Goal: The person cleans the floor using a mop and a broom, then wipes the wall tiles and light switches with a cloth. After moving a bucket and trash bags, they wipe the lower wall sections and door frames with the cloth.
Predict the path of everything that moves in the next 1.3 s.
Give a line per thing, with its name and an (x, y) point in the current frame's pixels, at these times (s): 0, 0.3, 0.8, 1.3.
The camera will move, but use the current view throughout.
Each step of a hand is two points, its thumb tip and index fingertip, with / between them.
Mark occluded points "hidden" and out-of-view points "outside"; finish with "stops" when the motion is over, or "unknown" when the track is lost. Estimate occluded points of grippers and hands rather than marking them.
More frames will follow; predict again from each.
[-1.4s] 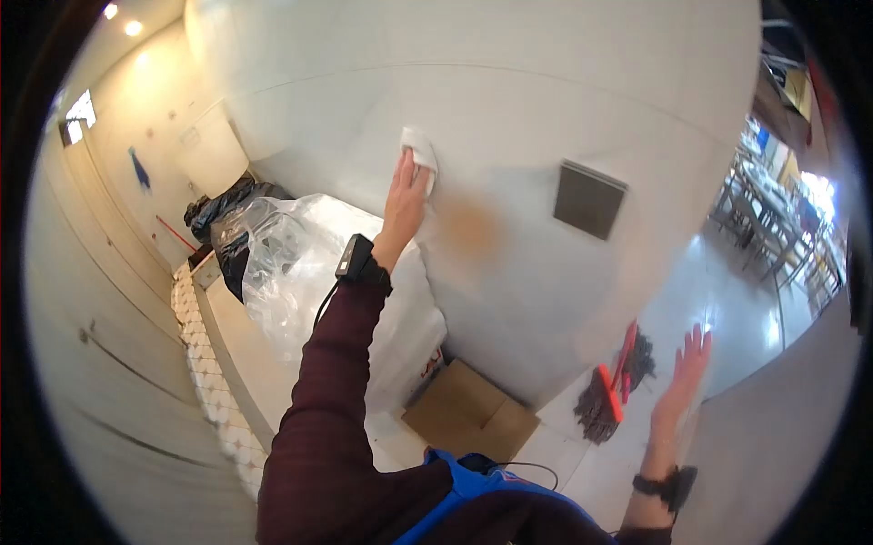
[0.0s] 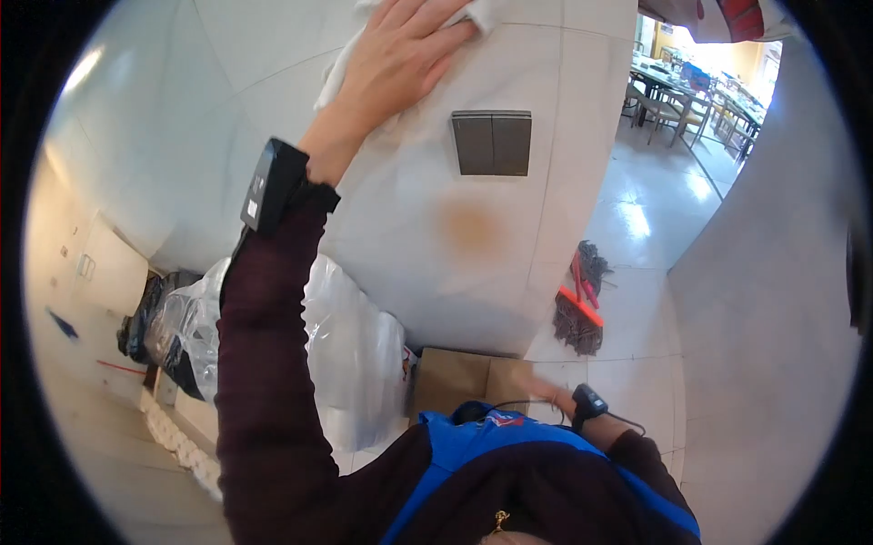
white cloth: (402, 48) (391, 135) (299, 14) hidden
left hand: (450, 48)/(462, 33) (379, 170)/(395, 161) outside unknown
right hand: (514, 383)/(517, 369) (547, 426)/(547, 413) (579, 429)/(582, 417) (603, 357)/(606, 331)

